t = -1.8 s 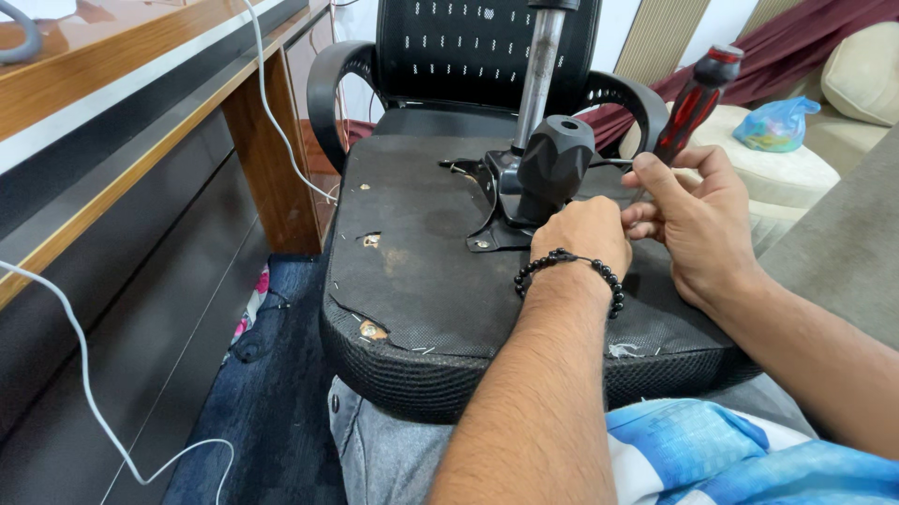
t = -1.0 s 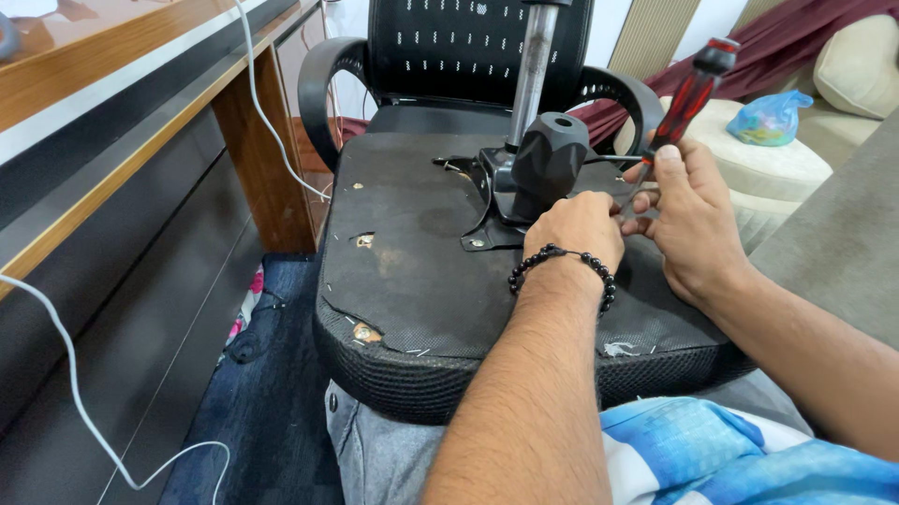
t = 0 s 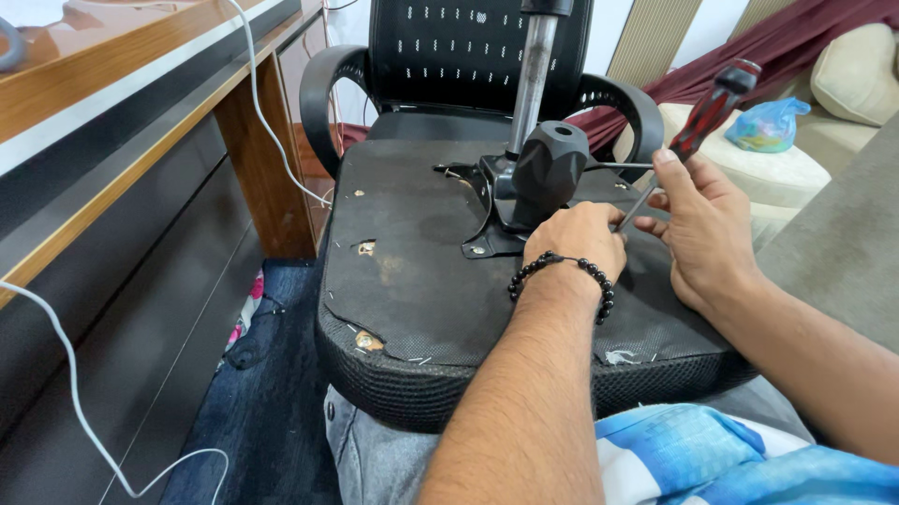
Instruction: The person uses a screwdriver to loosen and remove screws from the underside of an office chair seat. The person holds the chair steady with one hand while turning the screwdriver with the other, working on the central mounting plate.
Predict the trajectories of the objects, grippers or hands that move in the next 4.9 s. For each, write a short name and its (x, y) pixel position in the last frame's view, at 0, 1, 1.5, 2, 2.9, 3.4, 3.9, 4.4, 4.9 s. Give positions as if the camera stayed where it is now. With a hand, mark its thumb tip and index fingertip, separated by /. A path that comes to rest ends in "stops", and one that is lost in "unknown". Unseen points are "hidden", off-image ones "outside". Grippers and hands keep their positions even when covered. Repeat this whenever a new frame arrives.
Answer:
red and black screwdriver: (684, 144) (663, 142) (669, 138) (667, 137) (664, 138) (650, 137) (657, 133) (679, 141) (667, 137)
left hand: (621, 237)/(624, 220) (621, 232)/(616, 225) (613, 227)/(615, 220) (609, 231)/(610, 221) (611, 232)/(613, 223) (615, 223)/(603, 224) (620, 228)/(609, 224) (604, 225)/(606, 227) (606, 222)/(609, 230)
right hand: (664, 160)/(654, 162) (653, 163)/(650, 159) (666, 155)/(665, 157) (666, 148)/(655, 165) (692, 144)/(639, 169) (668, 148)/(647, 160) (675, 145)/(631, 157) (695, 138)/(647, 158) (689, 145)/(647, 157)

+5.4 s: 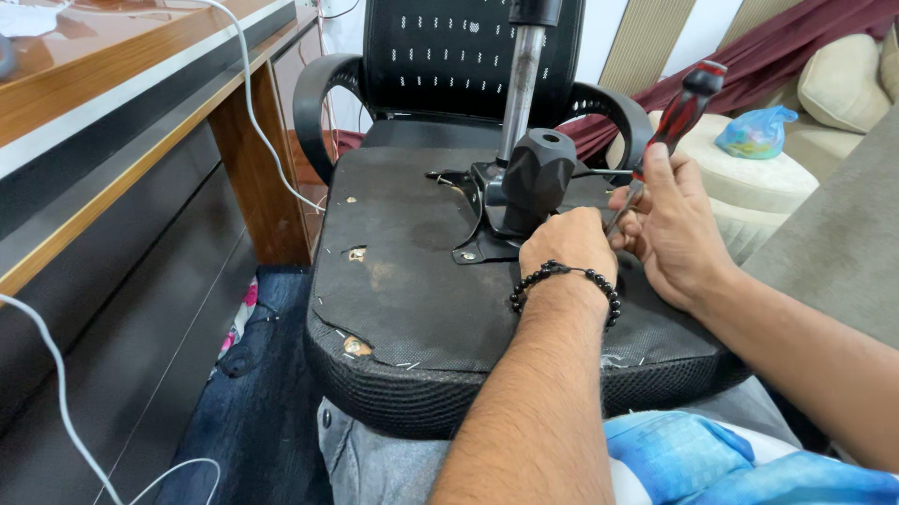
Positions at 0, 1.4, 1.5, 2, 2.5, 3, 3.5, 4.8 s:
red and black screwdriver: (663, 144) (644, 154) (639, 151) (655, 147) (672, 149) (663, 148) (675, 151) (663, 145)
left hand: (596, 231)/(599, 236) (599, 226)/(592, 233) (606, 224)/(594, 233) (620, 237)/(603, 232) (601, 244)/(608, 229) (606, 232)/(601, 233) (602, 238)/(604, 228) (601, 244)/(602, 232)
right hand: (663, 149)/(646, 165) (670, 148)/(632, 169) (683, 149)/(632, 150) (683, 147)/(627, 164) (690, 144)/(651, 166) (667, 151)/(651, 164) (670, 148)/(660, 166) (682, 147)/(643, 160)

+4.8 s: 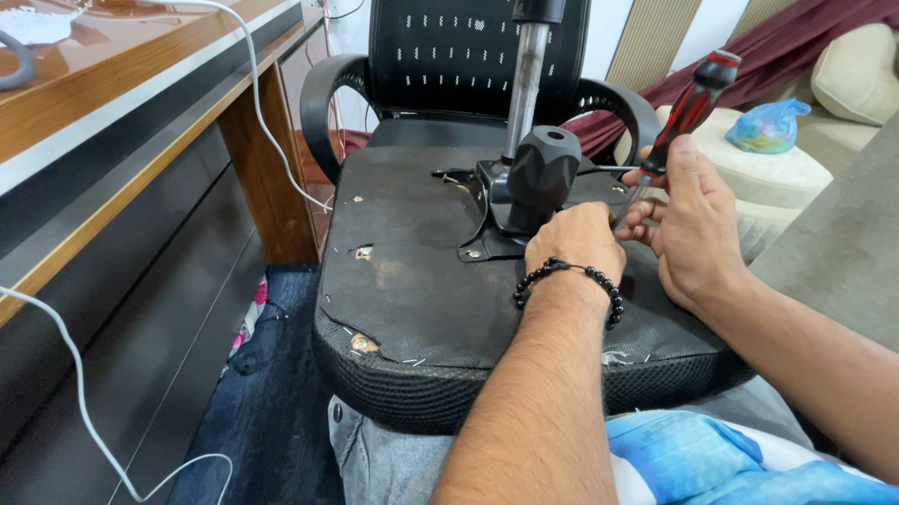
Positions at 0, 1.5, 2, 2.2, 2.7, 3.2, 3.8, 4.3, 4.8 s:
left hand: (607, 242)/(608, 230) (608, 238)/(613, 228) (608, 234)/(611, 224) (607, 236)/(607, 223) (615, 232)/(609, 232) (620, 230)/(615, 229) (618, 228)/(612, 232) (626, 225)/(612, 231) (624, 235)/(605, 228)
right hand: (688, 143)/(649, 157) (675, 152)/(652, 160) (669, 150)/(660, 158) (685, 150)/(650, 157) (644, 159)/(656, 154) (639, 164)/(651, 163) (642, 167)/(656, 156) (619, 176)/(655, 165) (639, 166)/(648, 161)

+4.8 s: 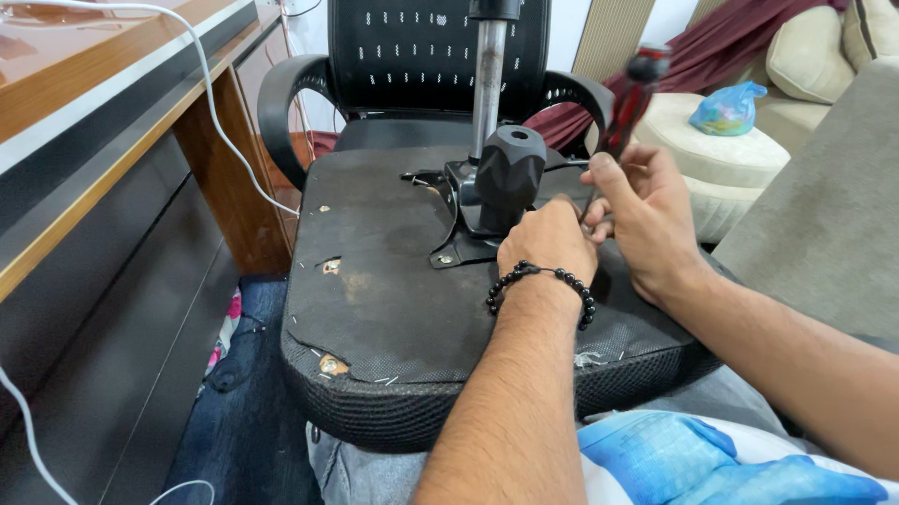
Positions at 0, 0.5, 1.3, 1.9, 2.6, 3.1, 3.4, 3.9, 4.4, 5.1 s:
right hand: (604, 162)/(612, 156) (628, 157)/(611, 149) (611, 162)/(599, 156) (608, 165)/(595, 150) (604, 179)/(599, 150) (584, 182)/(611, 180) (587, 179)/(589, 184) (601, 168)/(611, 172) (602, 171)/(589, 178) (603, 169)/(596, 173)

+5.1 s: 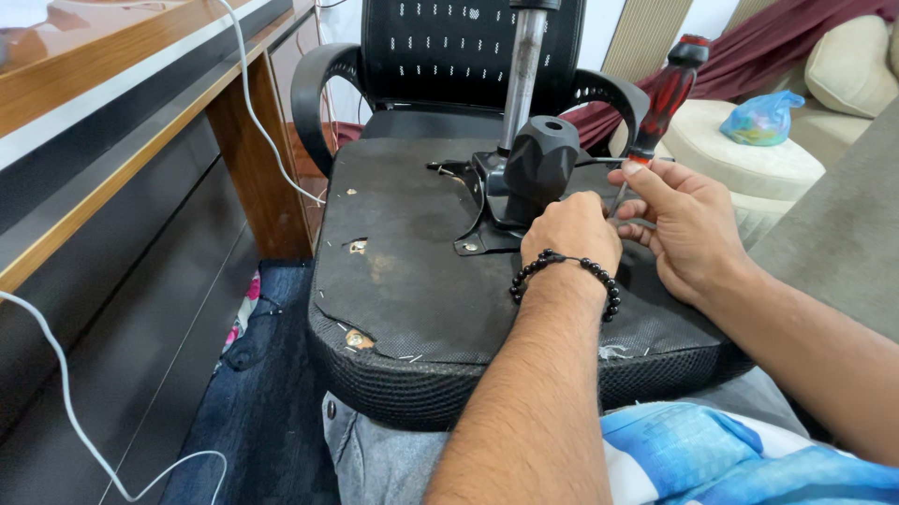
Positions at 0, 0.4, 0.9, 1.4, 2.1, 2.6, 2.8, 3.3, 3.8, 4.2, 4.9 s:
red and black screwdriver: (650, 130) (655, 130) (658, 129) (668, 132) (653, 131) (652, 131) (650, 134) (668, 137) (649, 134) (680, 133) (640, 129)
right hand: (634, 168)/(626, 171) (630, 164)/(644, 166) (651, 149)/(636, 153) (659, 149)/(658, 151) (679, 139)/(644, 153) (677, 138)/(632, 150) (679, 139)/(629, 152) (684, 139)/(644, 157) (648, 153)/(629, 141) (663, 148)/(648, 140) (624, 179)/(609, 167)

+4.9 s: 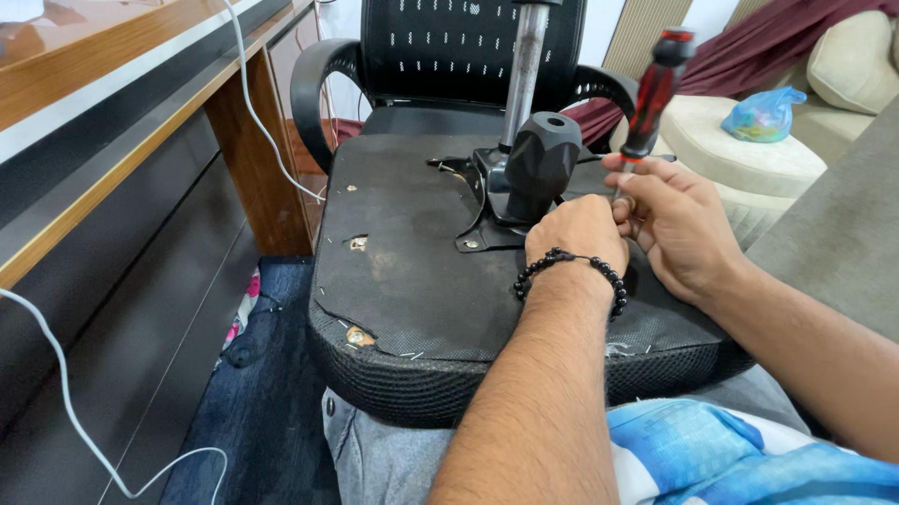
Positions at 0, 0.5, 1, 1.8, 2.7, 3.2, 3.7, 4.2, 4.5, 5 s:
red and black screwdriver: (643, 126) (641, 128) (640, 130) (675, 140) (684, 136) (668, 128) (673, 128) (669, 130) (679, 130) (671, 129)
left hand: (618, 230)/(609, 228) (630, 221)/(605, 223) (634, 234)/(606, 227) (629, 215)/(604, 228) (619, 229)/(615, 225) (611, 231)/(611, 222) (614, 241)/(612, 228) (607, 240)/(607, 225) (612, 239)/(605, 227) (608, 232)/(606, 225)
right hand: (627, 177)/(612, 164) (620, 176)/(625, 174) (614, 184)/(626, 183) (625, 172)/(649, 175) (655, 148)/(670, 150) (642, 155)/(661, 146) (649, 149)/(651, 145) (657, 154)/(646, 148) (643, 154)/(661, 152) (640, 158)/(666, 155)

